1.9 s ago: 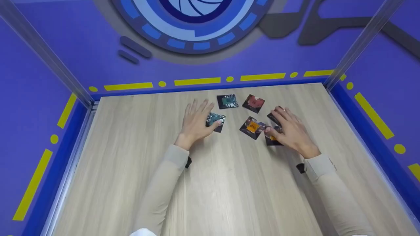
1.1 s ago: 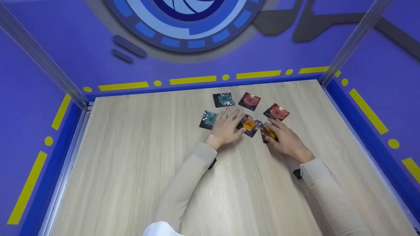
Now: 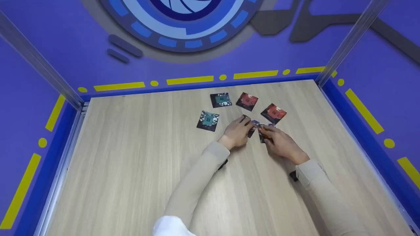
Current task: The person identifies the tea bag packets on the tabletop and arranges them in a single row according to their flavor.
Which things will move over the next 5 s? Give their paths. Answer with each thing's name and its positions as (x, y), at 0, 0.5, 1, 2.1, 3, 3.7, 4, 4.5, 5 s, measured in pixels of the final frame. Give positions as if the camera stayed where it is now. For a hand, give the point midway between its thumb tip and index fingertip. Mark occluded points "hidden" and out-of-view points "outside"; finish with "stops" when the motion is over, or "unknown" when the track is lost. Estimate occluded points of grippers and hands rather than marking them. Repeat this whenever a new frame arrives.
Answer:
orange tea bag packet: (248, 127) (246, 128) (243, 134) (210, 146) (171, 150) (147, 153) (142, 155) (132, 159) (130, 159)
left hand: (252, 131) (251, 133) (250, 139) (217, 150) (180, 152) (157, 155) (151, 157) (141, 161) (139, 162)

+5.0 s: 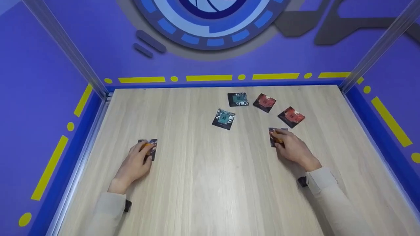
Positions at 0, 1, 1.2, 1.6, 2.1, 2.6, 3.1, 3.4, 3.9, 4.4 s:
orange tea bag packet: (279, 138) (258, 141) (252, 142) (238, 143) (221, 145) (203, 148) (190, 150) (181, 150) (171, 150) (166, 150)
right hand: (276, 140) (254, 144) (248, 145) (233, 146) (217, 148) (199, 152) (186, 153) (177, 154) (166, 154) (162, 154)

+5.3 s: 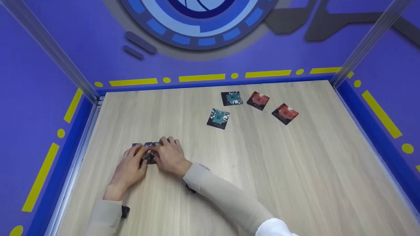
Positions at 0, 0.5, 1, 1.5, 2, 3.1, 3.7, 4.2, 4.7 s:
teal tea bag packet: (219, 119) (219, 119) (219, 119) (219, 119) (219, 119) (219, 119) (215, 123) (208, 130) (202, 136)
right hand: (157, 155) (172, 144) (188, 133) (204, 126) (213, 122) (217, 123) (215, 128) (208, 135) (201, 142)

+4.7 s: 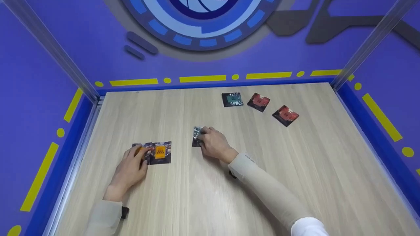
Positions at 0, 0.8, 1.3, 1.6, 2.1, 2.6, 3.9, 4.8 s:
teal tea bag packet: (202, 137) (191, 144) (183, 149) stops
right hand: (201, 143) (191, 150) (184, 156) (182, 157) (181, 157) (184, 148) (225, 106) (230, 108)

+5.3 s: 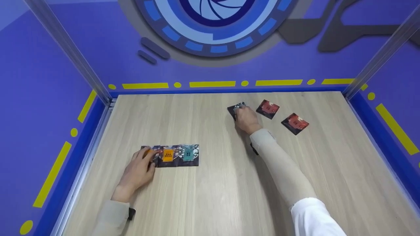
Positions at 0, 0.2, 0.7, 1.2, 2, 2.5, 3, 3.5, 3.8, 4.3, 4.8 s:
teal tea bag packet: (239, 111) (239, 112) (238, 115) (236, 120) (231, 129) (225, 136) (222, 141) (218, 144) (216, 147) (213, 151) (211, 153)
right hand: (239, 118) (238, 118) (237, 120) (236, 126) (232, 136) (226, 144) (224, 148) (220, 152) (219, 155) (216, 159) (215, 161)

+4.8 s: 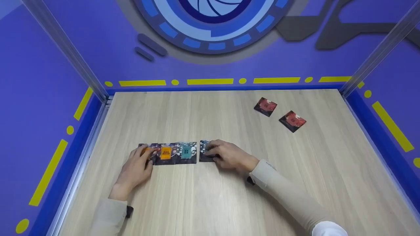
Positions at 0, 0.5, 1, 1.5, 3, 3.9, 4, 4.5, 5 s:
red tea bag packet: (265, 106) (265, 106) (265, 106) (265, 106) (265, 106) (263, 108) (263, 109) (262, 113) (259, 118)
right hand: (213, 159) (210, 160) (215, 152) (227, 140) (264, 108) (262, 112) (261, 113) (260, 117) (258, 122)

